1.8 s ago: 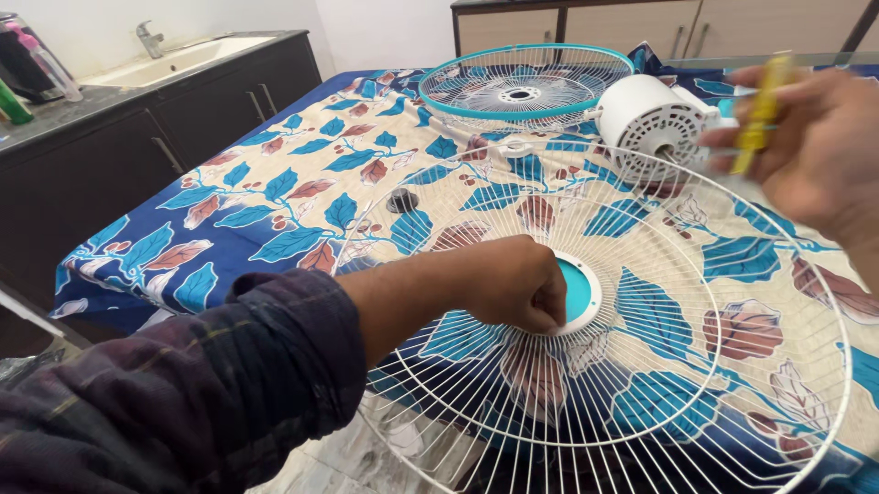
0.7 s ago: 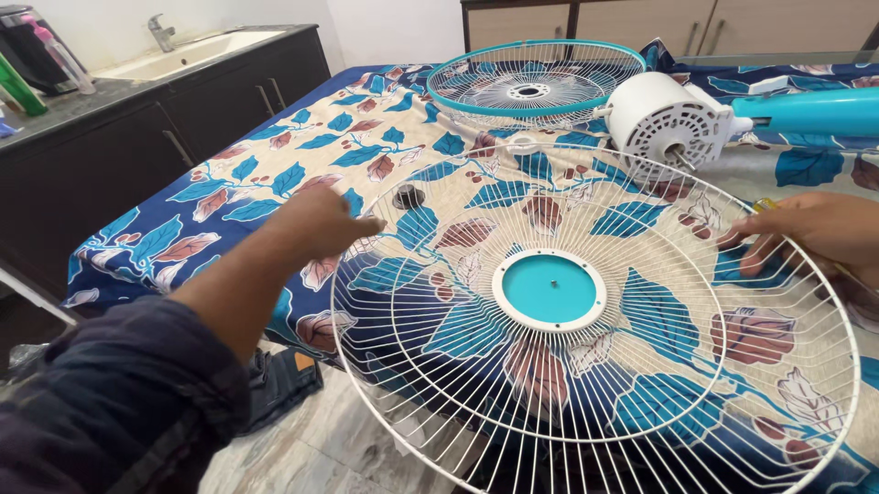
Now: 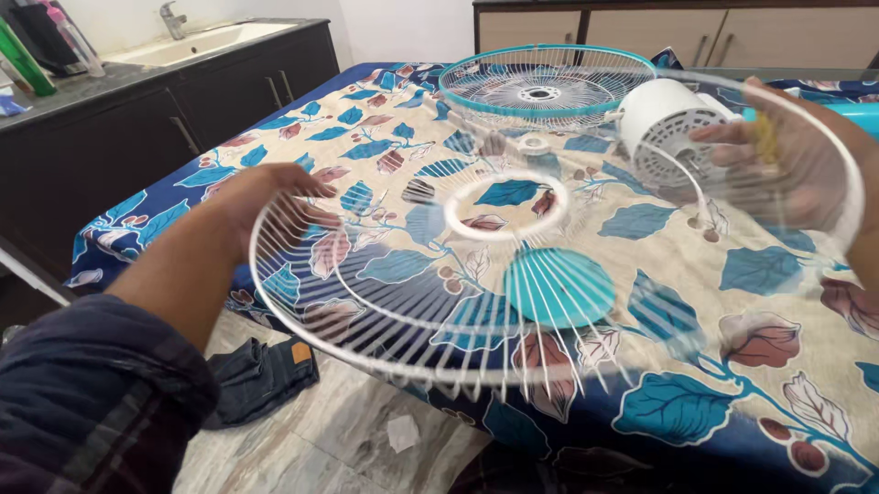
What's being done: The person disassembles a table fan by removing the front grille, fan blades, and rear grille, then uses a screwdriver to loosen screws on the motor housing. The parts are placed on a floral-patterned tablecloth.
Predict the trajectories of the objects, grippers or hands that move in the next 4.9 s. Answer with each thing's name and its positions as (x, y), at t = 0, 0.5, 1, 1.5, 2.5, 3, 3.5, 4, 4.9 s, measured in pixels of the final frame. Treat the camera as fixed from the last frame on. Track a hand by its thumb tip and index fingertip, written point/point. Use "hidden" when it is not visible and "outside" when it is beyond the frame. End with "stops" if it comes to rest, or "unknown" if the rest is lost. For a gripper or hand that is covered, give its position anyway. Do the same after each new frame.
white wire fan grille: (515, 213) (315, 156) (323, 141) (341, 137) stops
round teal grille cap: (559, 288) (547, 286) (547, 284) (517, 242) (308, 219) (318, 219) (307, 219) stops
yellow screwdriver: (766, 144) (613, 231) (610, 228) (594, 201) (542, 215) (586, 221) (749, 176) (865, 212) (849, 208)
teal fan body with white motor: (797, 123) (797, 123) (797, 123) (797, 123) (797, 123) (797, 123) (797, 123) outside outside
left hand: (311, 182)/(332, 195) (215, 208)/(221, 215) (304, 153)/(315, 172) (385, 183)/(395, 195) (275, 222)/(276, 227) (293, 219)/(261, 211) (512, 175)/(511, 177) (682, 146)/(684, 171) (675, 161)/(676, 181)
right hand: (749, 95)/(705, 145) (579, 263)/(599, 268) (592, 263)/(601, 265) (568, 226)/(562, 225) (507, 220)/(517, 234) (571, 176)/(552, 199) (801, 120)/(763, 155) (840, 224)/(839, 214) (814, 231)/(824, 225)

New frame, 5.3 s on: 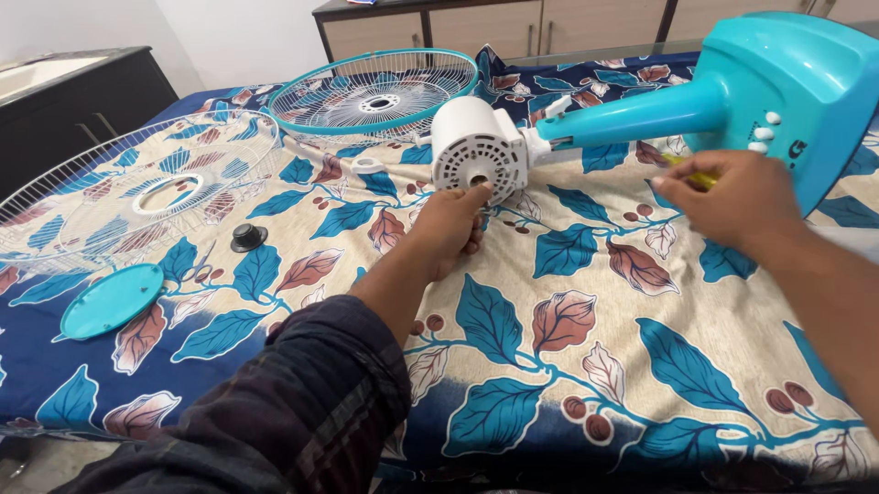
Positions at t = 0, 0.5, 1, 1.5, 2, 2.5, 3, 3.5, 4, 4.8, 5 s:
yellow screwdriver: (687, 172) (633, 189) (529, 213) (529, 216) (529, 214) (529, 209) (530, 208) (530, 209) (531, 213) stops
teal fan body with white motor: (666, 113) (647, 118) (630, 118) stops
left hand: (487, 184)/(484, 209) (489, 191)/(494, 217) (499, 219)/(488, 212) (527, 245)/(490, 206) (529, 254)/(490, 204) (534, 264)/(489, 204) (533, 259)/(489, 206) (537, 260)/(483, 209) (541, 251)/(474, 210) (537, 239)/(533, 248) (535, 236)/(538, 244)
right hand: (657, 188)/(672, 180) (652, 164)/(620, 191) (528, 219)/(524, 212) (534, 218)/(522, 220) (535, 218)/(526, 219) (538, 217)/(535, 216) (536, 219)/(535, 215) (531, 216)/(527, 219) (545, 212)/(519, 223) (537, 196)/(518, 218) (535, 207)/(510, 219)

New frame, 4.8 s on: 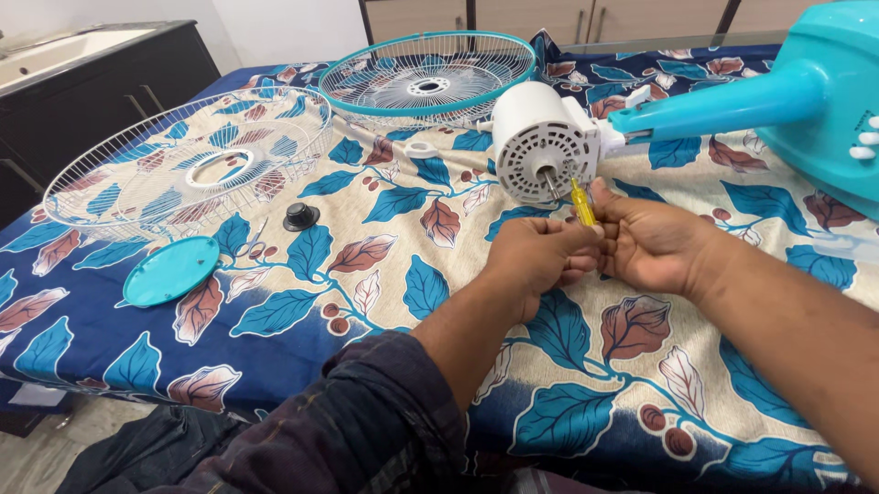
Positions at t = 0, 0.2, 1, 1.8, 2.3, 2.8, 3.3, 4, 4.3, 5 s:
left hand: (598, 232)/(592, 241) (597, 228)/(598, 238) (590, 217)/(594, 238) (581, 225)/(581, 235) (592, 217)/(581, 236) (602, 226)/(586, 234) (595, 225)/(589, 237) (586, 230)/(588, 236) (583, 215)/(584, 230) (593, 229)/(562, 218)
right hand: (599, 187)/(573, 210) (595, 199)/(565, 210) (578, 190)/(578, 205) (586, 197)/(571, 210) (585, 195)/(572, 208) (579, 197)/(571, 207) (581, 194)/(572, 206) (589, 197)/(573, 213) (574, 195)/(560, 208) (580, 198)/(576, 209)

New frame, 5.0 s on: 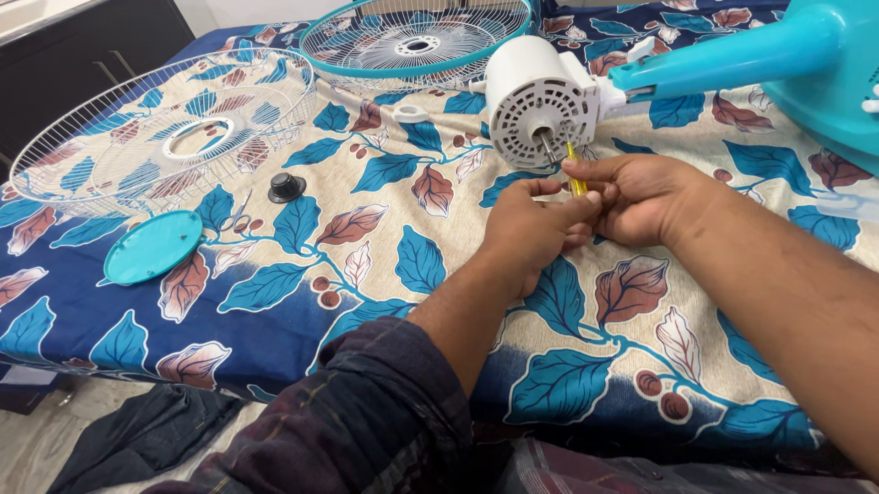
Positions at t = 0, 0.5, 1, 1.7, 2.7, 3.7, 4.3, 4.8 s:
left hand: (592, 197)/(560, 186) (595, 192)/(557, 190) (584, 193)/(554, 178) (592, 194)/(547, 171) (597, 189)/(549, 171) (593, 188)/(532, 168) stops
right hand: (578, 164)/(575, 176) (579, 160)/(568, 175) (588, 160)/(558, 174) (592, 161)/(568, 180) (587, 155)/(561, 178) (596, 162)/(566, 170) stops

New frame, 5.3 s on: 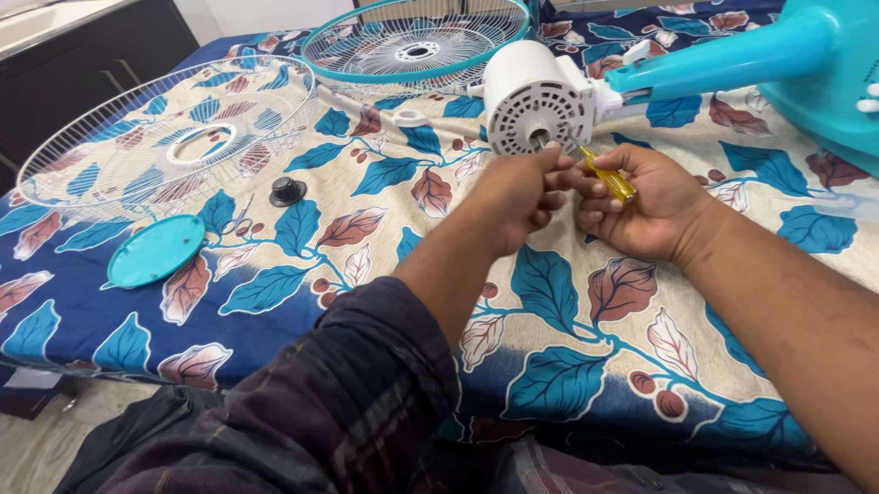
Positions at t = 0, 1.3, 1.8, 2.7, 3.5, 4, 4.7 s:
yellow screwdriver: (606, 176) hidden hidden (573, 191) (533, 188) (533, 177) (534, 169)
teal fan body with white motor: (720, 63) (692, 47) (683, 52) (705, 56) (720, 57) stops
left hand: (555, 142)/(569, 162) (563, 123)/(558, 130) (570, 123)/(597, 136) (545, 125)/(565, 143) (552, 230)/(515, 219) (551, 213)/(525, 205) (546, 201)/(521, 199)
right hand: (597, 157)/(583, 165) (556, 178)/(555, 178) (557, 172)/(559, 176) (562, 158)/(555, 167) (538, 168)/(529, 186) (524, 182)/(529, 193) (525, 168)/(519, 179)

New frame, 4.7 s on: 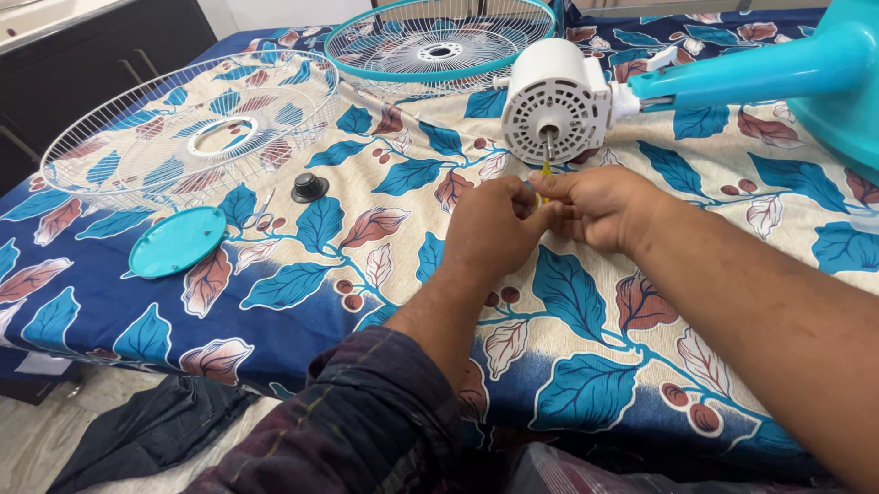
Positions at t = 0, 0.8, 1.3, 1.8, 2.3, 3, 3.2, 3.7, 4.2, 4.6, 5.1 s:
left hand: (558, 207)/(532, 205) (558, 222)/(518, 206) (540, 185)/(514, 223) (543, 194)/(523, 206) (549, 205)/(527, 203) (545, 198)/(523, 211) (551, 194)/(523, 220) (546, 194)/(527, 213) (547, 197)/(522, 220) (545, 196)/(522, 211) (544, 194)/(521, 211)

